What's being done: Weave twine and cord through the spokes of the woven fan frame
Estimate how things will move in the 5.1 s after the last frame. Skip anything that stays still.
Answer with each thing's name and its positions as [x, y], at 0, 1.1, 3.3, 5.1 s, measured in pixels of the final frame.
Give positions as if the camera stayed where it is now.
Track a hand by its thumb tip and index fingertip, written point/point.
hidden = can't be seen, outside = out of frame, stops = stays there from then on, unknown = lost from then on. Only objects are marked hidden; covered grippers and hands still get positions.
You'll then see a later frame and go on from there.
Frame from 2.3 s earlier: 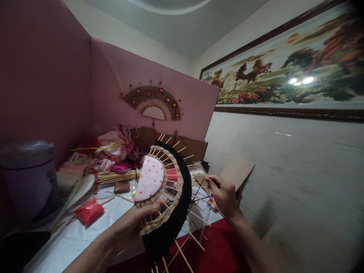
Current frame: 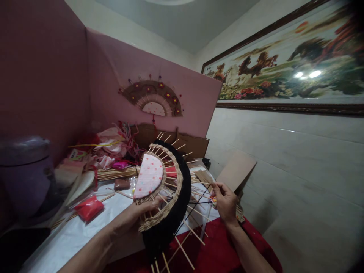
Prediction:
woven fan frame with black band: [167, 187] [168, 189] [150, 177] [132, 175]
black cord: [202, 195] [203, 198] hidden [163, 213]
left hand: [165, 201]/[173, 198] [164, 204]/[173, 201] [151, 191]/[155, 180] [156, 195]/[151, 184]
right hand: [213, 183]/[211, 187] [214, 185]/[212, 188] [165, 207]/[162, 212] [172, 186]/[167, 183]

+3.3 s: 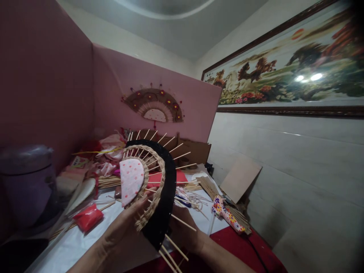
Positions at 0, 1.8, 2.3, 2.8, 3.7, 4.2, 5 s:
woven fan frame with black band: [150, 184] [132, 183] [173, 216] [172, 217] [170, 219] [156, 220] [167, 211]
black cord: hidden [163, 224] [156, 214] [149, 205] [163, 212] [153, 208] [139, 201]
right hand: [165, 217]/[162, 222] [173, 195]/[168, 191] [185, 179]/[175, 185] unknown

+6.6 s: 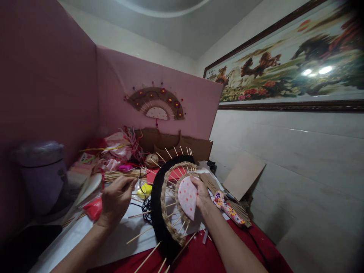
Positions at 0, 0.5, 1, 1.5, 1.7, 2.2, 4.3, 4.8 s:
black cord: [146, 203] [147, 205] [146, 204] [147, 204] [147, 204] [147, 205] [147, 211] [147, 210]
left hand: [136, 181]/[136, 182] [145, 188]/[144, 189] [134, 175]/[139, 180] [135, 174]/[145, 185] [136, 173]/[145, 186] [143, 177]/[148, 189] [153, 192]/[144, 207] [149, 190]/[142, 202]

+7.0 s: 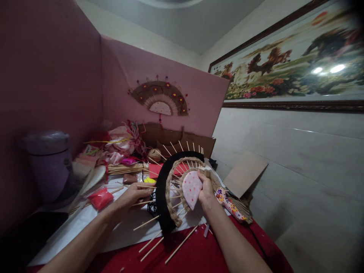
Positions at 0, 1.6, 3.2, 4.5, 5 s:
woven fan frame with black band: [181, 185] [182, 183] [183, 182] hidden [188, 176]
left hand: [158, 190]/[161, 191] [155, 191]/[154, 195] [144, 183]/[148, 179] [149, 185]/[152, 184] unknown

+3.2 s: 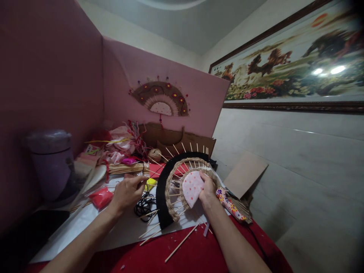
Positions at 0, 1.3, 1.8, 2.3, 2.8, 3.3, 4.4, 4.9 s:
woven fan frame with black band: [183, 182] hidden [188, 176] [189, 176] [190, 174] [191, 174] [196, 171] [195, 171]
black cord: [146, 205] [146, 207] [145, 207] [144, 207] [144, 207] [144, 205] [159, 186] [141, 207]

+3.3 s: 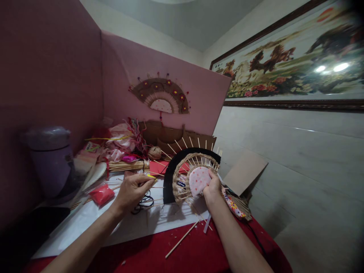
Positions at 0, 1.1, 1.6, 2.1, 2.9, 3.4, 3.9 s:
woven fan frame with black band: [191, 171] [196, 168] [196, 169] [198, 168] stops
black cord: [144, 202] [159, 183] [141, 204] [143, 194] [144, 182] stops
left hand: [156, 180]/[156, 184] [159, 186]/[159, 190] [161, 186]/[163, 189] unknown
right hand: [207, 168]/[207, 170] [212, 169]/[211, 170] [212, 168]/[209, 168] [214, 170]/[214, 171] [215, 169]/[215, 171] unknown

